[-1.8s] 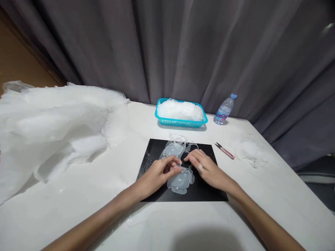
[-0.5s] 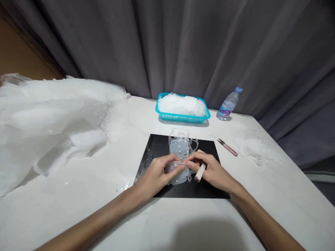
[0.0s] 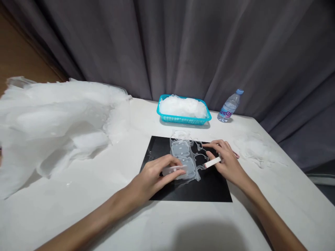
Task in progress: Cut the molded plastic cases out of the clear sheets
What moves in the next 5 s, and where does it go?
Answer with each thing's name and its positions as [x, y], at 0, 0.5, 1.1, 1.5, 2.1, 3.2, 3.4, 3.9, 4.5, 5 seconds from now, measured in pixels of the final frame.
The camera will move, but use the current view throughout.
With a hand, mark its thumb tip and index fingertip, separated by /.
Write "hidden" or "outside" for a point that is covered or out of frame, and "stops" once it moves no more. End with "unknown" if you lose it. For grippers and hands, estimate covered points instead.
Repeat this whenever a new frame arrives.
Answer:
white flat hand tool: [212, 162] [205, 188] [198, 192] [203, 199] [207, 173] [202, 185] [202, 184] [227, 149] [217, 165] [196, 154]
clear molded plastic case: [174, 169] [172, 169] [168, 96] hidden hidden hidden hidden hidden hidden hidden
clear molded plastic case: [181, 149] [180, 150] [180, 151] [182, 158] [180, 158] [181, 156] [181, 155] [197, 140] [177, 175] [179, 175]
clear molded plastic case: [187, 169] [186, 172] [183, 171] [179, 182] [179, 182] [181, 182] [180, 180] [177, 180] [176, 189] hidden
clear plastic strip with cutouts: [191, 155] [189, 157] [190, 157] [190, 163] [187, 168] [189, 164] [189, 164] [189, 165] [188, 166] [187, 162]
left hand: [181, 172]/[180, 168] [179, 173]/[175, 167] [171, 99]/[164, 97] [179, 161]/[178, 158] [181, 177]/[183, 158] [182, 176]/[182, 156] [181, 168]/[171, 163] [179, 168]/[169, 171] [181, 165]/[182, 160] [174, 188]/[181, 189]
right hand: [207, 153]/[202, 148] [196, 182]/[202, 180] [193, 181]/[194, 181] [192, 187]/[190, 193] [187, 169]/[186, 169] [186, 171]/[181, 168] [185, 172]/[178, 165] [211, 135]/[207, 137] [200, 149]/[189, 155] [192, 147]/[191, 154]

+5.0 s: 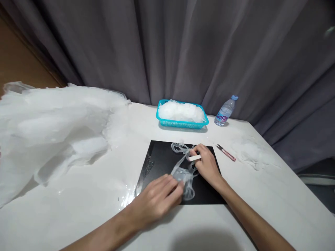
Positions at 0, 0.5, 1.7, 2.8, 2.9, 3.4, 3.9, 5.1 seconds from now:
white flat hand tool: [195, 158] [198, 186] [218, 188] [204, 208] [203, 211] [227, 167] [213, 181] [222, 146]
clear molded plastic case: [181, 178] [174, 174] hidden hidden hidden hidden hidden hidden
clear molded plastic case: hidden hidden [185, 173] [184, 171] [184, 171] [193, 156] [176, 183] [171, 165]
clear plastic strip with cutouts: [186, 166] [191, 164] [193, 161] [195, 160] [195, 160] [194, 170] [192, 169] [210, 144]
left hand: [175, 192]/[182, 192] [168, 163]/[166, 168] [177, 205]/[186, 184] [178, 205]/[183, 189] [178, 206]/[182, 190] [179, 198]/[182, 185] [180, 172]/[180, 172] [167, 156]/[163, 159]
right hand: [191, 151]/[190, 159] [189, 170]/[192, 167] [195, 177]/[194, 183] [187, 189]/[181, 186] [187, 190]/[179, 182] [205, 152]/[200, 154] [196, 161]/[186, 168] [227, 138]/[225, 141]

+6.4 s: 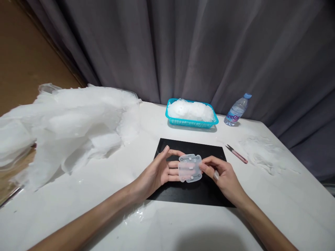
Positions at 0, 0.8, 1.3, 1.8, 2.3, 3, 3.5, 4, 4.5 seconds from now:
white flat hand tool: [216, 175] [217, 177] [219, 177] [212, 179] [210, 103] [205, 159] [202, 162] [211, 158] [227, 152]
clear molded plastic case: [190, 168] [190, 169] [189, 168] [186, 171] [199, 108] hidden hidden hidden hidden
large clear sheet of molded cases: hidden hidden hidden hidden hidden [88, 118] [71, 90] [162, 151] [161, 153]
left hand: [170, 145]/[184, 157] [172, 147]/[185, 160] [184, 165]/[184, 162] [177, 157]/[176, 163] [131, 132]/[134, 134] [90, 108]/[88, 109] [60, 14]/[60, 35] [166, 46]/[149, 87] [160, 96]/[144, 108]
right hand: [200, 165]/[199, 169] [202, 166]/[199, 169] [201, 166]/[198, 167] [198, 167]/[197, 171] [207, 106]/[203, 109] [205, 148]/[202, 151] [203, 151]/[201, 153] unknown

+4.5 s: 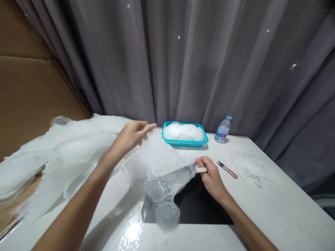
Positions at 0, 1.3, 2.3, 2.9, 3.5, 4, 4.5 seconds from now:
white flat hand tool: [202, 169] [205, 162] [220, 175] stops
pink thread snips: [228, 169] [228, 169] [224, 157] [204, 153] [198, 155] [201, 152] [197, 156]
large clear sheet of molded cases: [160, 174] [173, 191] [177, 191] [178, 189] stops
left hand: [159, 127]/[147, 136] [142, 178]/[139, 174] [188, 156]/[187, 156] [191, 156]/[188, 157] [192, 156]/[191, 157] [190, 153]/[188, 154] [192, 153]/[188, 155]
right hand: [198, 161]/[196, 169] [208, 164]/[207, 165] [227, 158]/[224, 160] [204, 156]/[200, 154] [196, 158]/[194, 157] [200, 155]/[197, 155] [192, 160]/[194, 159]

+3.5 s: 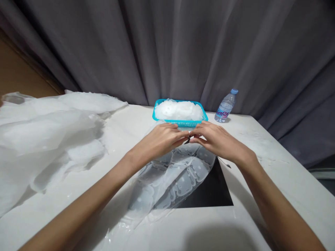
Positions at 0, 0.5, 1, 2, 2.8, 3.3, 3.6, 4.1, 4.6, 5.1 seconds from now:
pink thread snips: [193, 137] [201, 133] [194, 138] [185, 141] [177, 141] hidden hidden hidden hidden hidden
large clear sheet of molded cases: [170, 176] [171, 173] [169, 174] [167, 176] [164, 175] [163, 177] [162, 178] [161, 179] [159, 178] [156, 183]
left hand: [186, 139]/[185, 139] [184, 134]/[181, 136] [186, 135]/[181, 138] [174, 131]/[179, 134] [168, 126]/[174, 128] [174, 129]/[177, 133] [175, 130]/[180, 134] [177, 130]/[178, 137] [169, 122]/[172, 127] [174, 135]/[157, 135]
right hand: [191, 141]/[188, 140] [195, 136]/[193, 137] [186, 143]/[189, 142] [183, 144]/[184, 143] [185, 141]/[182, 141] [184, 143]/[181, 144] [182, 145]/[181, 147] [181, 146]/[180, 145] [188, 138]/[186, 140] [178, 158]/[172, 145]

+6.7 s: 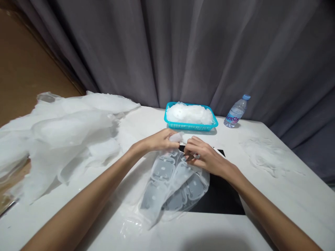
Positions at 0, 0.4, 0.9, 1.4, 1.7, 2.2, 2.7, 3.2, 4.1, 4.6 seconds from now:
pink thread snips: [188, 152] [188, 154] [191, 152] [202, 183] [219, 159] [243, 157] [214, 205] [215, 206] [201, 195] [201, 195]
large clear sheet of molded cases: [172, 180] [171, 183] [172, 184] [168, 176] [175, 171] [183, 165] stops
left hand: [181, 148]/[175, 148] [179, 160]/[178, 158] [174, 163]/[177, 156] [165, 150]/[168, 138] [172, 150]/[170, 133] [195, 197]/[191, 183] [188, 189]/[193, 186] [190, 191]/[193, 190] [192, 195]/[193, 195] [191, 195]/[194, 195]
right hand: [188, 157]/[189, 160] [184, 157]/[185, 158] [192, 152]/[183, 154] [192, 183]/[200, 174] [211, 160]/[211, 159] [233, 155]/[231, 154] [217, 208]/[211, 200] [216, 208]/[210, 203] [206, 203]/[202, 186] [208, 206]/[202, 184]

